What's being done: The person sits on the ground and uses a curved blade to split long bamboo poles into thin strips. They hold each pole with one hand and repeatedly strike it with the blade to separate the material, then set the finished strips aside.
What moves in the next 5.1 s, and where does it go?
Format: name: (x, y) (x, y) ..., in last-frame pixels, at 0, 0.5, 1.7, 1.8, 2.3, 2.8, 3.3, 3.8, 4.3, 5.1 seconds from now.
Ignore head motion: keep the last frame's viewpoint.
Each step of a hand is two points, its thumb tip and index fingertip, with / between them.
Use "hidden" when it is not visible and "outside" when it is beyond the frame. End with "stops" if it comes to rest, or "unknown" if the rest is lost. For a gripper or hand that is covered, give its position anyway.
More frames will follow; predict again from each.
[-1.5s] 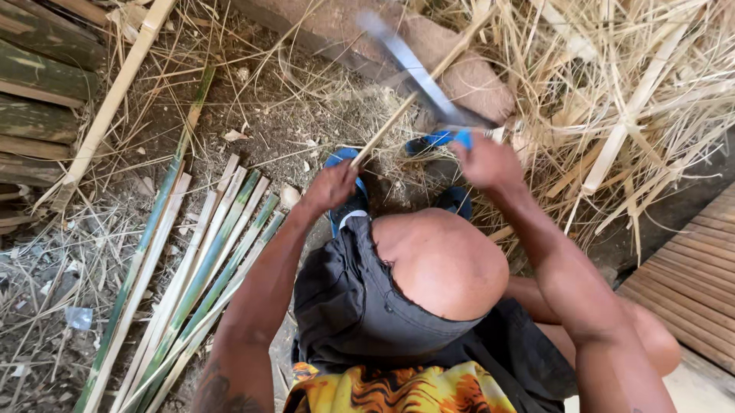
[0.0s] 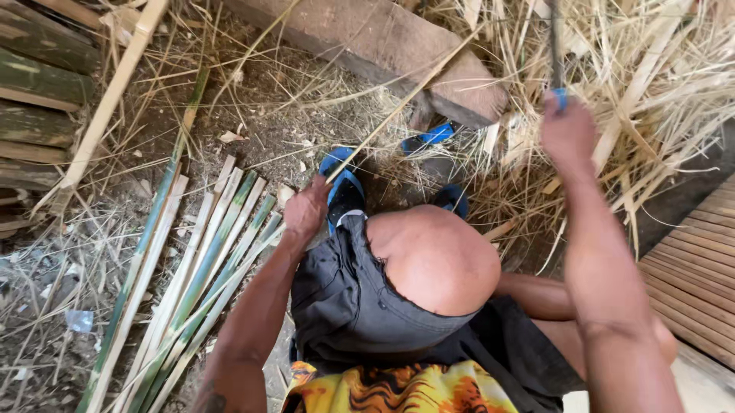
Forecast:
machete with blue handle: (556, 57) (555, 49) (587, 58) (497, 65) (479, 52) (388, 118) (468, 53) (556, 34) (466, 52) (352, 101)
green-skinned bamboo strip: (308, 202) (312, 197) (321, 185) (327, 179) (325, 179) (316, 180) (315, 172) (313, 181) (286, 206) (203, 263)
left hand: (331, 185)/(321, 181) (334, 183)/(325, 175) (351, 158)/(336, 155) (354, 157)/(343, 145) (346, 161)/(340, 156) (349, 161)/(351, 162) (347, 154)/(344, 161) (346, 158)/(337, 147) (347, 153)/(338, 127) (279, 179)/(268, 176)
right hand: (546, 97)/(544, 114) (539, 95)/(536, 114) (583, 111)/(576, 119) (515, 133)/(517, 142) (499, 112)/(525, 109) (432, 176)/(443, 170) (490, 116)/(497, 122) (545, 78)/(548, 95) (468, 117)/(485, 120) (390, 152)/(407, 146)

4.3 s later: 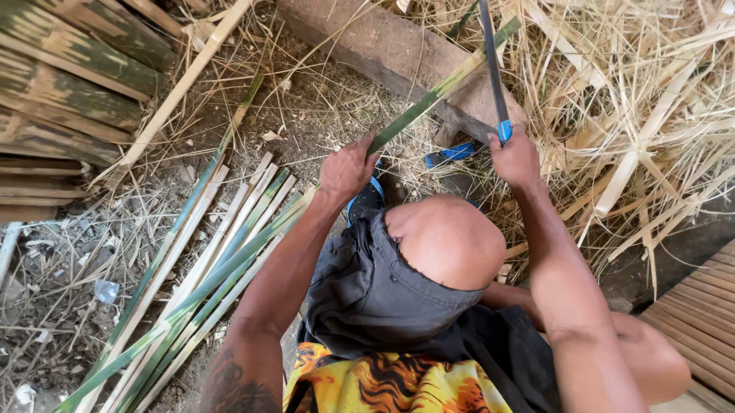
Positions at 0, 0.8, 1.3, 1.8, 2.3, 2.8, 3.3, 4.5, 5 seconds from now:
machete with blue handle: (495, 76) (384, 112) (403, 63) (329, 98) (278, 106) (252, 66) (268, 56) (491, 56) (485, 68)
green-skinned bamboo strip: (316, 195) (231, 244) (224, 244) (192, 274) (162, 308) (222, 247) stops
long pale bamboo strip: (184, 85) (184, 85) (184, 85) (184, 85) (184, 85) (184, 85) outside (435, 49) (436, 72)
left hand: (375, 156)/(369, 132) (308, 176)/(298, 173) (297, 167)/(287, 164) (286, 177)/(274, 170) (258, 201)/(250, 197) (188, 75)/(160, 53) (174, 78)/(173, 69) (364, 137)/(361, 148) (390, 130)/(387, 136)
right hand: (492, 135)/(508, 140) (414, 162)/(431, 159) (411, 121)/(428, 122) (366, 132)/(383, 120) (322, 131)/(337, 120) (301, 113)/(312, 105) (305, 104)/(318, 99) (486, 131)/(501, 128) (496, 141)/(506, 136)

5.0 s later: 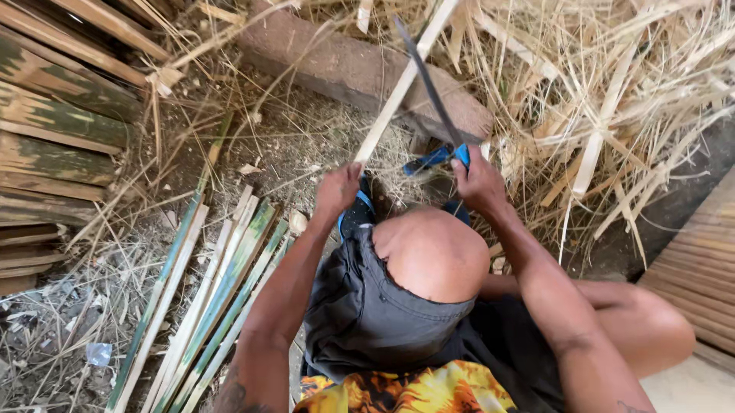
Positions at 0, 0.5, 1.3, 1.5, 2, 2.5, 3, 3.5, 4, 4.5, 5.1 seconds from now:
machete with blue handle: (434, 98) (441, 101) (356, 164) (390, 108) (349, 140) (382, 112) (392, 97) (418, 76) (392, 104) (343, 170) (407, 101)
long pale bamboo strip: (393, 103) (370, 117) (338, 149) (334, 154) (327, 165) (314, 164) (317, 163) (305, 178) (312, 180) (319, 180) (309, 184)
left hand: (355, 166)/(355, 172) (349, 164)/(353, 170) (330, 195)/(332, 211) (328, 202)/(328, 216) (343, 191)/(324, 189) (324, 195)/(311, 193) (321, 205)/(304, 207) (309, 219)/(294, 221) (321, 213)/(304, 210) (328, 199)/(312, 196) (312, 217)/(297, 216)
right hand: (457, 164)/(465, 157) (448, 169)/(453, 171) (410, 187)/(427, 179) (422, 153)/(442, 151) (395, 179)/(413, 171) (417, 147)/(439, 142) (426, 154)/(445, 151) (445, 125)/(465, 124) (425, 158)/(442, 151) (407, 175)/(420, 173) (438, 144)/(455, 141)

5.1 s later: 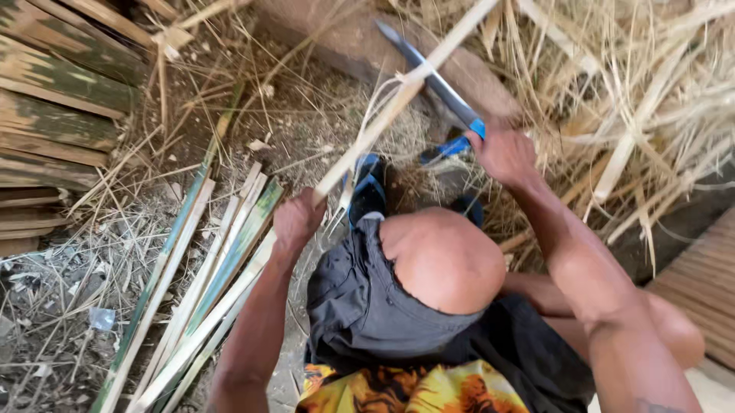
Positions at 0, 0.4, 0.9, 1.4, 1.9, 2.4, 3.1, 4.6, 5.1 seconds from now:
machete with blue handle: (436, 83) (459, 65) (385, 143) (378, 155) (449, 81) (483, 68) (465, 86) (482, 79) (458, 87)
long pale bamboo strip: (333, 178) (342, 171) (356, 165) (349, 166) (341, 179) (337, 176) (344, 172) (347, 187) (356, 190)
left hand: (327, 200)/(311, 199) (349, 180)/(330, 168) (376, 156)/(353, 147) (366, 160)/(350, 163) (340, 197)/(319, 184) (347, 182)/(330, 173) (373, 160)/(364, 143) (351, 191)/(348, 177) (358, 200)/(344, 185)
right hand: (466, 132)/(484, 130) (485, 120)/(510, 121) (441, 176)/(460, 167) (438, 178)/(456, 166) (479, 136)/(498, 136) (496, 126)/(510, 131) (488, 144)/(508, 140) (500, 134)/(520, 136) (479, 138)/(498, 142)

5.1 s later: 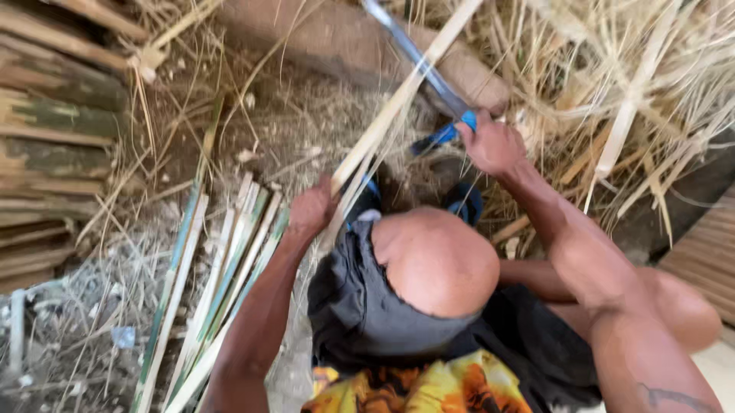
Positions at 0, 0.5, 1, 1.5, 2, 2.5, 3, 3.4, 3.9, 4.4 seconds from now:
machete with blue handle: (423, 65) (367, 154) (448, 54) (477, 41) (485, 40) (404, 101) (456, 69) (409, 78) (457, 63) (400, 118)
long pale bamboo strip: (336, 184) (337, 187) (328, 179) (329, 186) (328, 187) (353, 170) (356, 186) (358, 173) (355, 190) (373, 166)
left hand: (339, 194)/(324, 180) (337, 200)/(323, 191) (356, 138)/(351, 143) (325, 190)/(323, 200) (319, 193)/(319, 207) (378, 125)/(372, 144) (340, 195)/(340, 194) (371, 144)/(366, 163) (333, 196)/(324, 220) (374, 146)/(364, 159)
right hand: (450, 116)/(472, 118) (426, 177)/(436, 159) (473, 107)/(494, 101) (495, 88)/(512, 96) (508, 93)/(529, 105) (452, 145)/(474, 141) (488, 121)/(510, 118) (448, 141)/(468, 142) (492, 105)/(519, 104) (458, 142)/(480, 139)

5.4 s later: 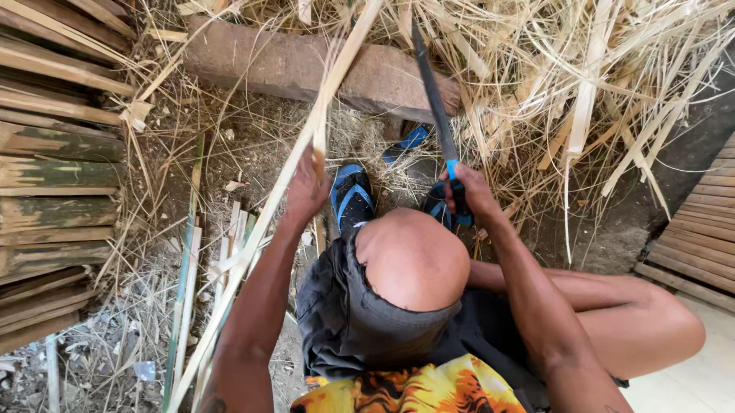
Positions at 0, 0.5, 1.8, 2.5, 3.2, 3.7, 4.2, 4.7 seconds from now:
machete with blue handle: (438, 115) (468, 75) (522, 82) (444, 110) (331, 184) (242, 163) (258, 163) (359, 135)
long pale bamboo strip: (285, 178) (282, 193) (282, 193) (282, 193) (282, 193) (282, 193) (282, 193) (109, 302)
thin pale bamboo shaving: (320, 128) (344, 138) (411, 90) (414, 111) hidden hidden hidden hidden
short bamboo sliver: (319, 233) (319, 233) (319, 233) (319, 233) (238, 216) (182, 204) (210, 215) hidden
left hand: (327, 172)/(306, 144) (325, 197)/(321, 171) (390, 116)/(386, 107) (340, 163)/(336, 157) (327, 238)/(303, 221) (307, 212)/(272, 179) (280, 200)/(280, 191) (272, 168)/(272, 161)
right hand: (458, 163)/(445, 176) (490, 112)/(462, 131) (527, 113)/(500, 130) (458, 165)/(463, 168) (379, 206)/(396, 208) (291, 167)/(304, 153) (304, 173)/(318, 160) (368, 143)/(382, 136)

